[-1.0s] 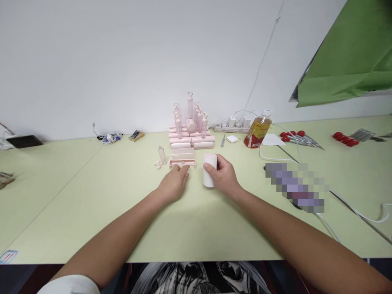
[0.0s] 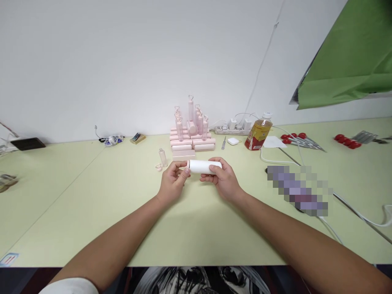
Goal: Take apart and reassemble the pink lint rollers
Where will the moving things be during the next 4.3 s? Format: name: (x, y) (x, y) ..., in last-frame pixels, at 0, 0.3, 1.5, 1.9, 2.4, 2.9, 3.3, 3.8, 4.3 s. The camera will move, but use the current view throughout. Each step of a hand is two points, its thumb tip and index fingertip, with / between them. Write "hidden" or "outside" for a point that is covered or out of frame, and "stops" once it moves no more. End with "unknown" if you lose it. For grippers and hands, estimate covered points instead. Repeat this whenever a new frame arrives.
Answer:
round pink end cap: hidden hidden hidden (185, 166) (187, 169) (195, 162) (197, 158) (198, 166) (198, 184)
left hand: (189, 170)/(186, 167) (192, 173)/(179, 156) (186, 166)/(188, 164) (186, 164)/(178, 170) (190, 172)/(189, 160) (200, 183)/(192, 159) (186, 176)/(182, 159) (185, 174)/(180, 170) (185, 172)/(178, 172)
right hand: (209, 166)/(211, 162) (214, 162)/(214, 159) (215, 161)/(215, 158) (209, 164)/(209, 162) (207, 166)/(208, 164) (214, 161)/(214, 159) (217, 161)/(218, 157) (218, 154)/(213, 156) (207, 162)/(209, 165)

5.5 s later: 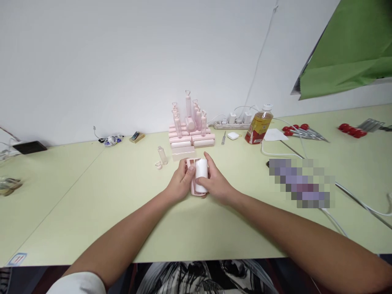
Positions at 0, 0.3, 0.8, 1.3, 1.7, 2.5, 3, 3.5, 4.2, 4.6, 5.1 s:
white adhesive roll: (202, 174) (200, 177) (202, 180) (200, 181) (205, 167) (200, 164) stops
pink roller frame: (193, 178) (199, 189) (201, 191) (200, 193) (202, 175) (195, 166) stops
translucent pink handle: (162, 155) (162, 155) (162, 155) (162, 155) (162, 157) (192, 172) (202, 173) (198, 180) (201, 184) (199, 178) (195, 168)
pink handle cap with loop: (159, 165) (159, 165) (159, 165) (159, 165) hidden hidden (179, 174) (183, 177) (184, 180) (182, 178) hidden
left hand: (194, 166)/(194, 162) (193, 171)/(197, 175) (193, 170)/(192, 178) (193, 179)/(194, 174) (172, 156)/(168, 152) (189, 179)/(185, 180) (183, 157)/(181, 165) (182, 160)/(183, 167) (180, 162)/(183, 168) (176, 162)/(181, 166) (195, 174)/(197, 165)
right hand: (196, 179)/(204, 153) (199, 185)/(195, 162) (203, 186)/(193, 177) (205, 192)/(188, 167) (205, 171)/(202, 157) (199, 174)/(198, 162) (202, 172)/(199, 169) (197, 184)/(193, 178) (197, 189)/(192, 182) (199, 175)/(193, 173) (204, 173)/(200, 159)

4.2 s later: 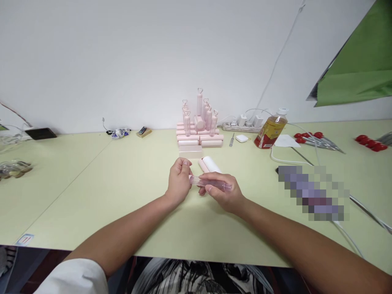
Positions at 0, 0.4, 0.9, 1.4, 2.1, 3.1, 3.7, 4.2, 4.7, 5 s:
white adhesive roll: (211, 165) (211, 165) (211, 165) (219, 159) (220, 165) (216, 169) (211, 172) (203, 148) (224, 148) (217, 152)
pink roller frame: (203, 167) (203, 167) (203, 167) (212, 164) (213, 169) (209, 173) (204, 177) (200, 155) (223, 156) (217, 160)
translucent pink handle: (211, 183) (209, 177) (204, 167) (194, 164) (200, 173) (199, 175) (197, 177) (195, 164) (226, 175) (224, 178)
pink handle cap with loop: (190, 178) (189, 176) hidden hidden hidden hidden hidden hidden (229, 193) (231, 194)
left hand: (187, 159)/(189, 166) (184, 160)/(188, 163) (202, 173)/(204, 165) (194, 170)/(194, 164) (202, 178)/(203, 171) (202, 179)/(204, 175) (202, 182)/(202, 180) (201, 161)/(200, 167) (217, 168)/(212, 173) (187, 157)/(186, 146)
right hand: (204, 188)/(199, 181) (206, 175)/(199, 172) (211, 173)/(207, 159) (216, 165)/(213, 157) (214, 166)/(214, 162) (209, 171)/(211, 165) (206, 175)/(208, 168) (219, 156)/(212, 156) (222, 151)/(219, 160) (219, 156)/(215, 163)

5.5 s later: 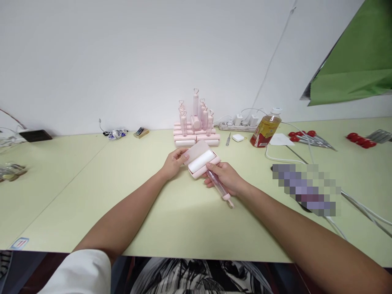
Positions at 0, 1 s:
translucent roller cover: (196, 150) (206, 161)
left hand: (189, 155)/(191, 151) (207, 182)/(207, 155)
right hand: (206, 164)/(205, 171) (211, 158)/(205, 169)

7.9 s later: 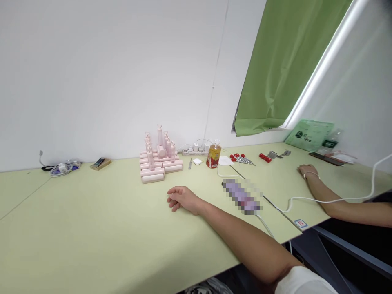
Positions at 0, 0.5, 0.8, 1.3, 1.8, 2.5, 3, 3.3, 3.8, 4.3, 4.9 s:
white adhesive roll: hidden hidden hidden hidden hidden (162, 191) (169, 183) (163, 187) (158, 198) (165, 205) (161, 197)
pink roller frame: hidden hidden hidden hidden hidden (170, 191) (175, 185) (169, 185) (160, 209) (163, 218) (166, 223)
translucent pink handle: hidden hidden hidden hidden hidden (184, 185) (190, 180) (186, 182) (174, 222) (171, 241) (179, 242)
pink handle cap with loop: hidden hidden hidden hidden (178, 178) (199, 180) (204, 177) (199, 179) (187, 237) (178, 266) (191, 262)
translucent roller cover: hidden hidden hidden hidden hidden (150, 191) (145, 187) (134, 193) stops
right hand: (168, 197)/(168, 195) (168, 197)/(168, 195) (168, 198)/(167, 196) (168, 200)/(167, 197) (170, 191)/(173, 177) (178, 183)/(176, 183) (184, 178)/(182, 178) (182, 179)/(178, 179) (176, 190)/(173, 186) (174, 208)/(175, 198) (172, 199)/(170, 188)

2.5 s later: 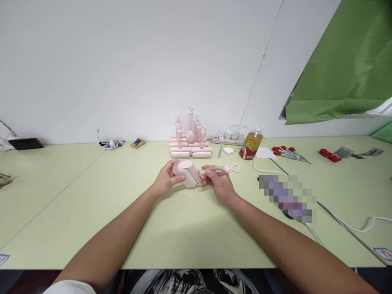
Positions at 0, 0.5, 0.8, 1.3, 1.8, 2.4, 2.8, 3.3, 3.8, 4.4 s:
white adhesive roll: (189, 174) (196, 168) (190, 170) (185, 180) (191, 187) (188, 180) (187, 175) (189, 177) (189, 177) (201, 168)
pink roller frame: (197, 176) (202, 170) (197, 169) (187, 190) (189, 199) (191, 204) stops
translucent pink handle: (213, 171) (220, 168) (215, 169) (199, 205) (195, 221) (203, 225) stops
pink handle cap with loop: (232, 169) (238, 166) (233, 168) (212, 223) (201, 245) (215, 246) stops
translucent roller cover: (181, 171) (174, 167) (166, 170) stops
round pink end cap: hidden hidden hidden hidden hidden hidden (174, 171) (175, 174) (177, 174) (184, 185)
left hand: (185, 176)/(182, 163) (174, 172)/(177, 161) (184, 176)/(184, 156) (190, 184)/(191, 181) (194, 194)/(195, 190) (186, 187)/(186, 171) (184, 176)/(176, 167) (185, 178)/(173, 171) (186, 173)/(177, 172) (174, 170)/(175, 171)
right hand: (207, 169)/(203, 168) (213, 164)/(210, 164) (211, 165)/(206, 165) (203, 175)/(200, 171) (200, 192)/(201, 183) (198, 184)/(196, 173) (199, 180)/(194, 172) (203, 179)/(196, 174) (200, 184)/(194, 175) (208, 170)/(206, 167)

